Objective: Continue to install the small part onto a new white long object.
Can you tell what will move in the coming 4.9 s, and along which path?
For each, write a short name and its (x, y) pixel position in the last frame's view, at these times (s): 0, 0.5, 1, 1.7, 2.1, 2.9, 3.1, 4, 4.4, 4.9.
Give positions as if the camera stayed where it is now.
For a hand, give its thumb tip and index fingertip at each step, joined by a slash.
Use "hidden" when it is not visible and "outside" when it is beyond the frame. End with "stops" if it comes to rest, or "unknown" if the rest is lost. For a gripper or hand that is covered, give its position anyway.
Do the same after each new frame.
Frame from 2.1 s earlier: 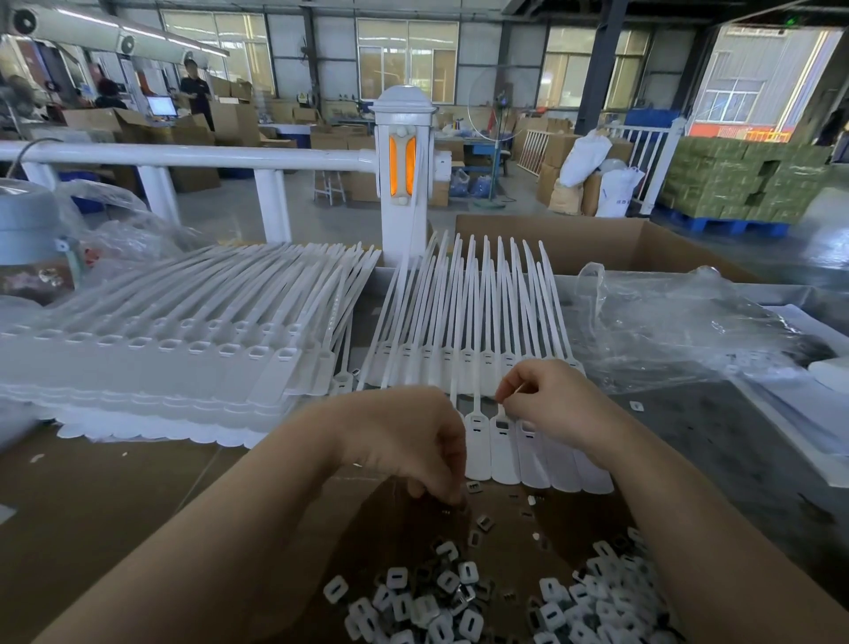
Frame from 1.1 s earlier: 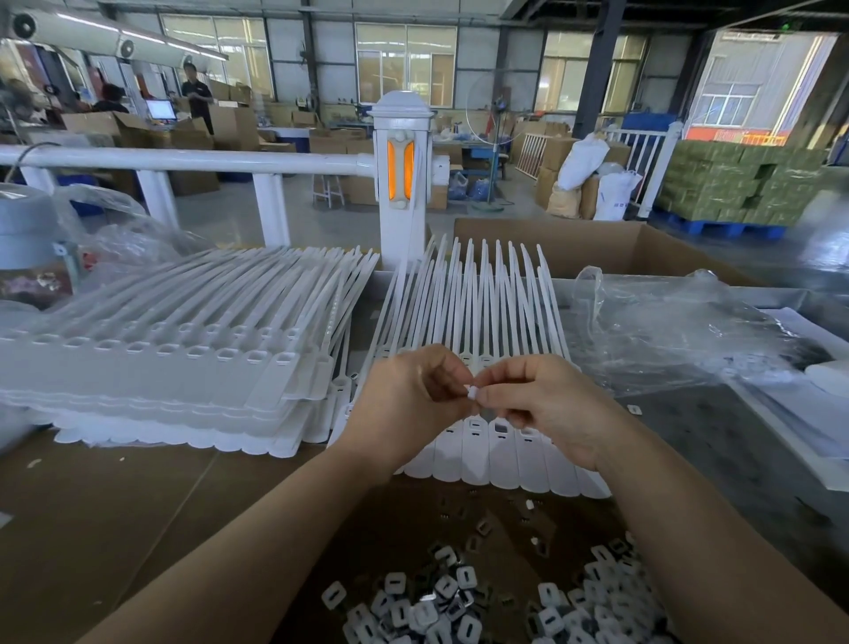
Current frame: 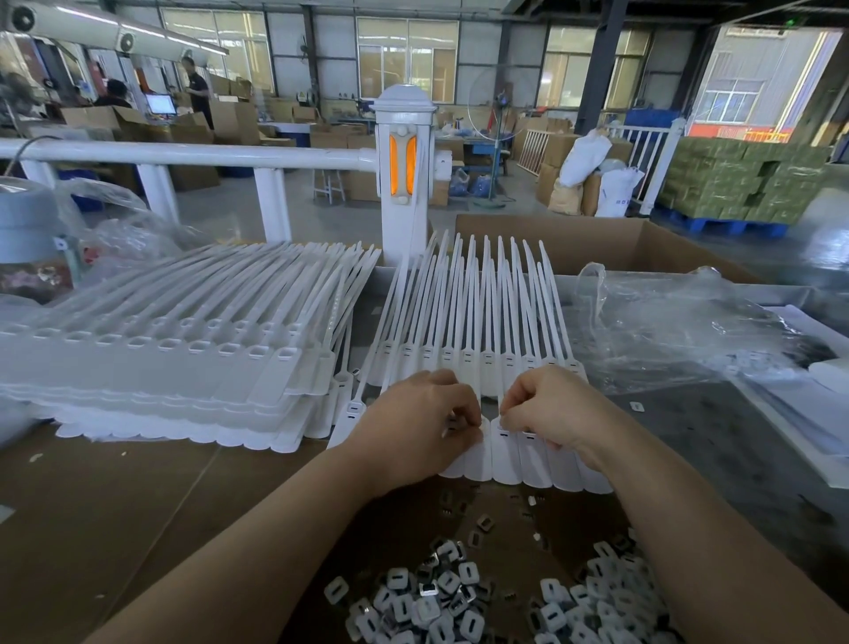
strip of white plastic seal ties: (486, 432) (479, 398) (478, 393) (497, 419) (477, 402) (478, 407) (477, 409) (481, 426) stops
small white plastic insert: (486, 424) hidden hidden (503, 424) (503, 424) (503, 424) (503, 424) hidden hidden hidden
left hand: (483, 427)/(482, 418) (486, 425)/(515, 403) (483, 424)/(513, 410) (490, 454)/(505, 426) (507, 527)/(488, 506) (453, 547)/(455, 511) (451, 548)/(455, 519) (474, 400)/(468, 406) (477, 393)/(472, 395) (475, 382)/(476, 390)
right hand: (504, 421)/(499, 416) (515, 391)/(509, 398) (513, 387)/(509, 395) (515, 380)/(512, 390) (516, 384)/(512, 394) (516, 379)/(513, 383) (517, 380)/(512, 385) (481, 387)/(476, 386) (475, 393)/(471, 395) (481, 385)/(478, 392)

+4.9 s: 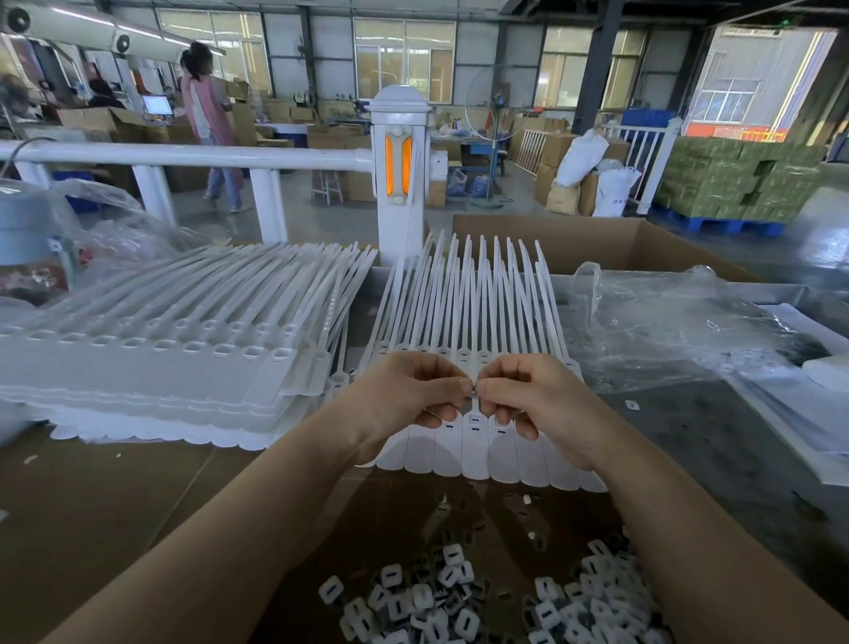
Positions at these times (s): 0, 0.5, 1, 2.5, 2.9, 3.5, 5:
strip of white plastic seal ties: (475, 428) (477, 430) (484, 444) (484, 459) (462, 381) (473, 408) (473, 425)
small white plastic insert: (474, 390) (508, 404) (528, 423) (528, 429) hidden hidden hidden
left hand: (468, 383)/(470, 391) (508, 400)/(503, 410) (529, 417)/(515, 415) (519, 425)/(534, 418) (551, 497)/(559, 486) (563, 572)/(569, 557) (473, 359)/(477, 389)
right hand: (474, 386)/(471, 393) (528, 350)/(521, 361) (534, 351)/(526, 358) (532, 352)/(524, 354) (531, 352)/(524, 356) (531, 356)/(526, 358) (486, 373)/(484, 373)

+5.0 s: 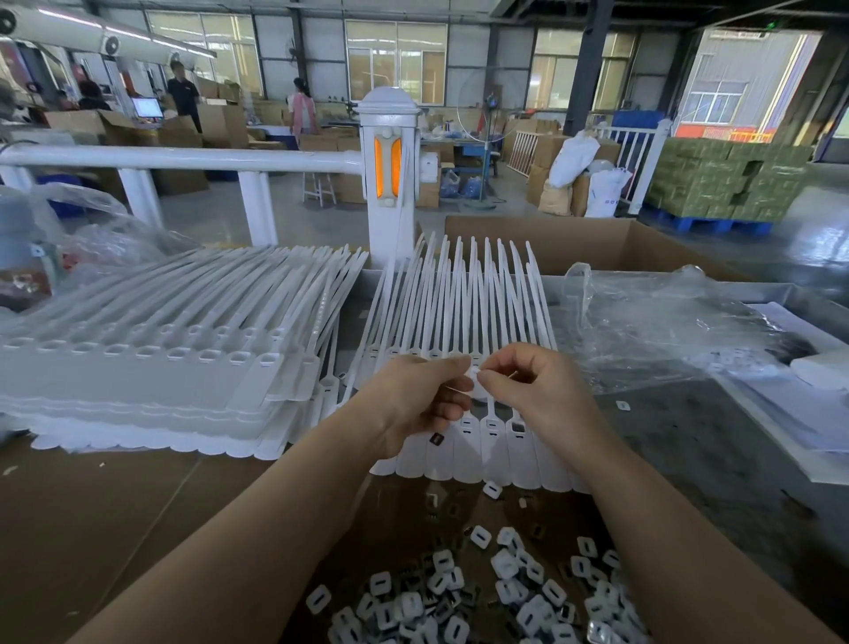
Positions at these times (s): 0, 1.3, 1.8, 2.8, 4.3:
strip of white plastic seal ties: (467, 425) (456, 362) (454, 358) (456, 365) (455, 400)
small white plastic insert: (475, 368) (511, 422) (510, 427) (508, 436) hidden
left hand: (466, 360)/(471, 389) (511, 408)/(504, 413) (506, 408)/(509, 410) (500, 421)/(525, 425) (548, 524)/(564, 510)
right hand: (479, 373)/(477, 374) (514, 371)/(507, 354) (515, 368)/(508, 353) (518, 363)/(508, 353) (517, 371)/(509, 357)

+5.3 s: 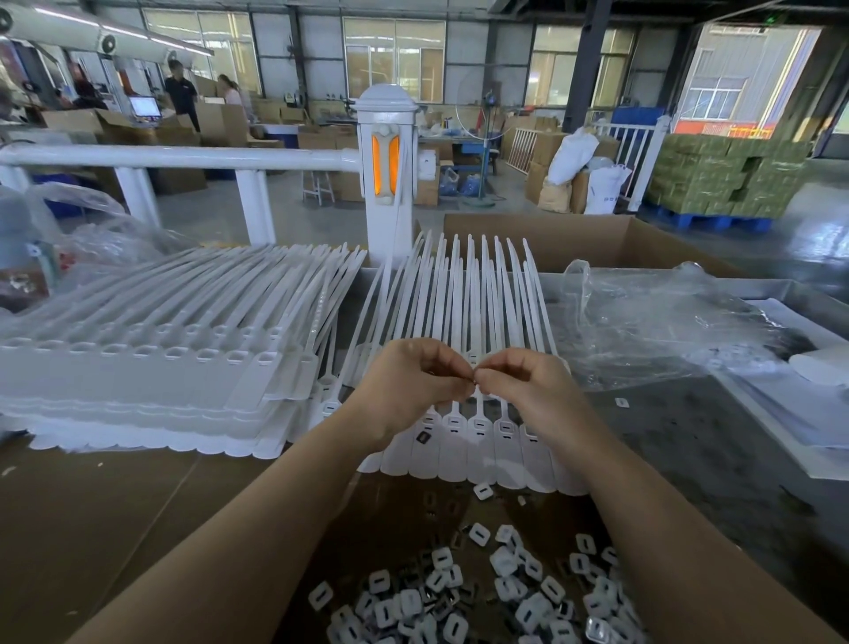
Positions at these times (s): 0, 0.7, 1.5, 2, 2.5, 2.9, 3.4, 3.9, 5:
strip of white plastic seal ties: (455, 420) (455, 420) (455, 420) (464, 448) (421, 404) (421, 399) (444, 370) (445, 358) (451, 395)
small white plastic insert: (474, 374) (471, 366) (477, 367) (511, 400) (523, 427) stops
left hand: (468, 393)/(470, 380) (465, 379)/(463, 362) (474, 371)/(472, 372) (509, 396)/(507, 403) (527, 415)/(515, 418) (528, 412)/(525, 409) (506, 415)/(526, 409) (491, 442)/(504, 437) (460, 528)/(463, 499)
right hand: (475, 372)/(469, 372) (477, 361)/(467, 361) (497, 350)/(493, 351) (522, 356)/(511, 346) (521, 356)/(513, 343) (519, 356)/(511, 344) (522, 354)/(512, 344) (522, 354)/(512, 344) (504, 355)/(499, 345)

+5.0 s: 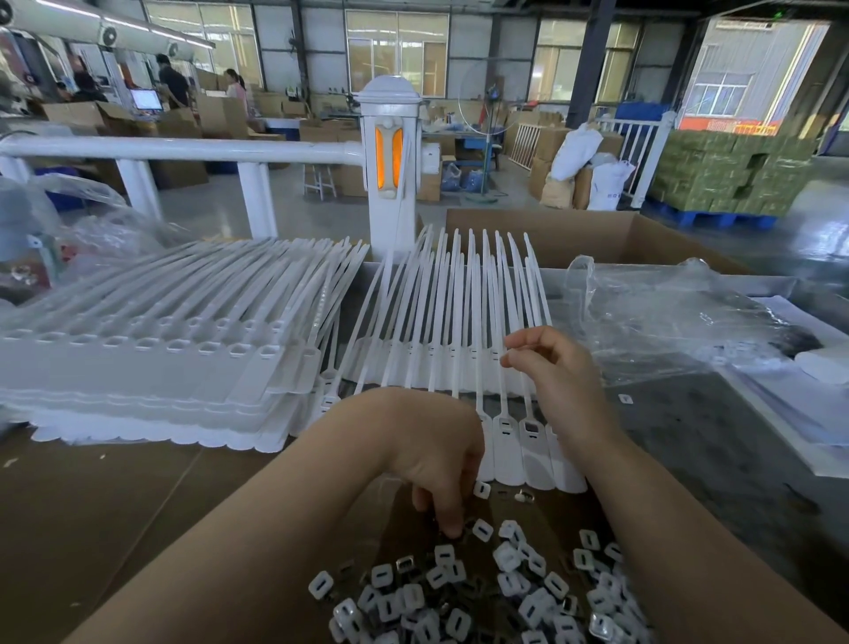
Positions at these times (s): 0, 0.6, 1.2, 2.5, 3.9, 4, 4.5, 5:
strip of white plastic seal ties: (455, 392) (447, 417) (447, 417) (447, 417) (428, 396) (429, 400) (406, 405) (481, 427)
small metal locking clip: hidden (407, 372) (406, 369) (465, 361) (540, 407) (544, 418) (522, 378) (516, 373)
left hand: (463, 524)/(466, 495) (431, 385)/(427, 388) (425, 368)/(423, 370) (456, 357)/(460, 365) (539, 401)/(531, 411) (543, 409)/(537, 417) (517, 373)/(518, 379) (514, 369)/(515, 383)
right hand: (507, 352)/(503, 341) (456, 408)/(449, 404) (422, 526)/(413, 514) (470, 365)/(465, 356) (546, 356)/(539, 355) (547, 356)/(542, 356) (522, 349)/(515, 352) (513, 365)/(508, 376)

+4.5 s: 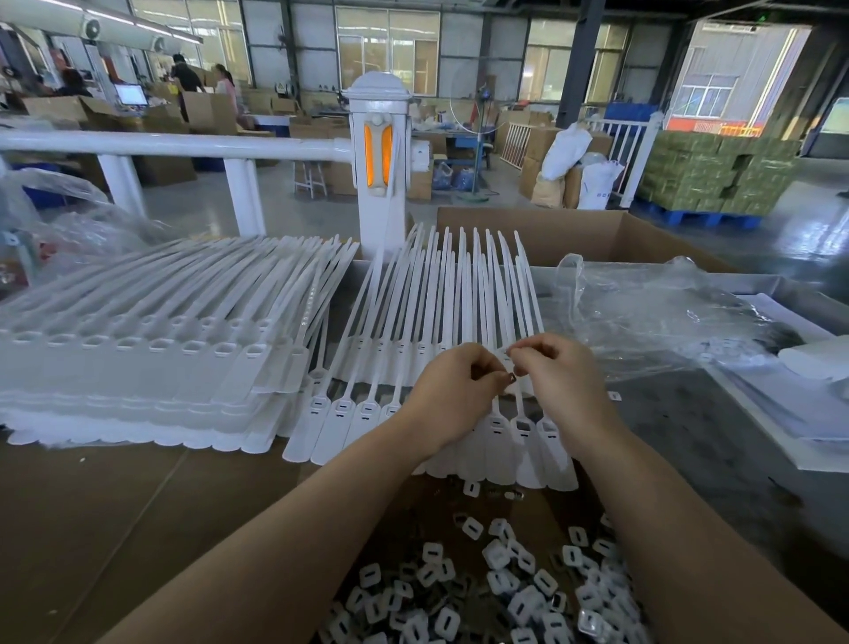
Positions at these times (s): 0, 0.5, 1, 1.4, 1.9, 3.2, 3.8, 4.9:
strip of white plastic seal ties: (397, 402) (471, 424) (468, 434) (421, 397) (422, 391) (451, 364) (470, 387) (398, 402)
small metal locking clip: (512, 374) (506, 370) (528, 397) (551, 428) stops
small white plastic insert: (471, 489) (471, 489) (471, 489) (471, 489) (471, 489) (471, 489) (477, 489) (525, 404)
left hand: (507, 369)/(509, 375) (505, 365)/(505, 380) (527, 391)/(522, 403) (553, 422)/(534, 417) (550, 423)/(534, 415) (513, 429)/(548, 407) (484, 490)/(486, 479) (527, 405)/(527, 408)
right hand: (513, 346)/(505, 349) (503, 361)/(499, 373) (527, 344)/(519, 350) (547, 340)/(539, 345) (549, 341)/(539, 345) (541, 340)/(534, 342) (538, 343)/(531, 344) (534, 348)/(521, 345)

